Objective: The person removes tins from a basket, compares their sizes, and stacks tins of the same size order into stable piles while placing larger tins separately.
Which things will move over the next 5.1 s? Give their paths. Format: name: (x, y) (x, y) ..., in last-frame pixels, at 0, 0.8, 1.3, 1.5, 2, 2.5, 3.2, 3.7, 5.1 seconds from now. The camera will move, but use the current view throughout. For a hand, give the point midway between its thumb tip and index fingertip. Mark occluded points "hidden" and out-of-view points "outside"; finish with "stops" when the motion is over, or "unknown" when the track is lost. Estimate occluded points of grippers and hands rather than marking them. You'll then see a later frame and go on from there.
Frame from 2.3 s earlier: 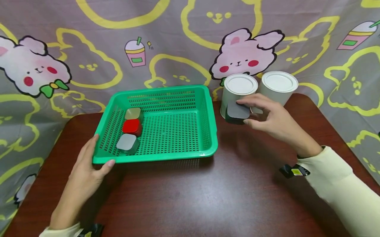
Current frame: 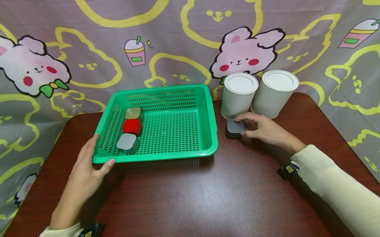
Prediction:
right hand: (238, 128) (241, 130) (242, 128) (243, 125) (239, 120) (217, 112) (171, 106) (146, 106) (127, 125)

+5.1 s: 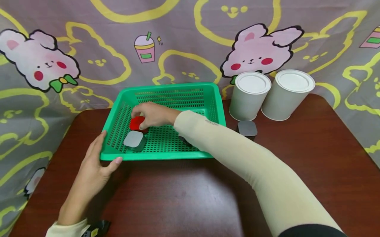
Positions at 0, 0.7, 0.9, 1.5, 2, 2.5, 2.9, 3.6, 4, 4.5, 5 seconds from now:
red square tin: (137, 124) (137, 123) (136, 124) (137, 125) (139, 125) (142, 124) (145, 123) (154, 111) (168, 106) (202, 102) (236, 106)
right hand: (134, 123) (133, 125) (133, 124) (134, 125) (135, 126) (139, 125) (142, 124) (150, 112) (163, 105) (200, 99) (235, 104)

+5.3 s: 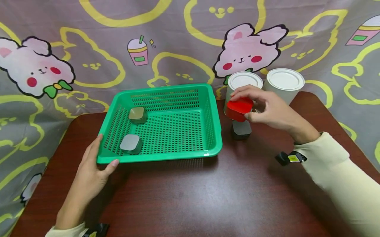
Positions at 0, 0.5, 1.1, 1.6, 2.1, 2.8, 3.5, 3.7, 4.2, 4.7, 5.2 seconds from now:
red square tin: (239, 109) (247, 120) stops
right hand: (239, 107) (246, 119) (244, 122) (244, 123) (245, 124) (246, 125) (246, 124) (247, 122) (244, 118) (229, 114) (205, 110)

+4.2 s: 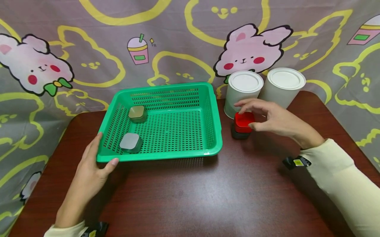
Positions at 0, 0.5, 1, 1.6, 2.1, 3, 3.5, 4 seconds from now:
right hand: (244, 120) (230, 116) (205, 112) (160, 107) (132, 119) (124, 139) (126, 139) (127, 142)

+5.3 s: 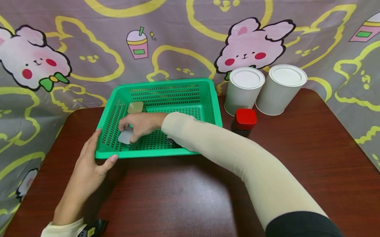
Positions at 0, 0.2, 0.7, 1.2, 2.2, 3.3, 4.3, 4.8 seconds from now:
silver square tin: (126, 137) (126, 134) (130, 119) (141, 111) (222, 92) (278, 111) (271, 125) (270, 126)
right hand: (125, 137) (124, 134) (127, 119) (138, 111) (218, 91) (277, 108) (269, 122) (269, 123)

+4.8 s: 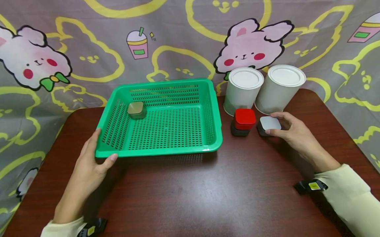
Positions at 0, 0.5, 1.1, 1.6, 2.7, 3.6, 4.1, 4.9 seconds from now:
right hand: (267, 122) (268, 123) (270, 122) (264, 101) (156, 85) (133, 91) (131, 100) (132, 106)

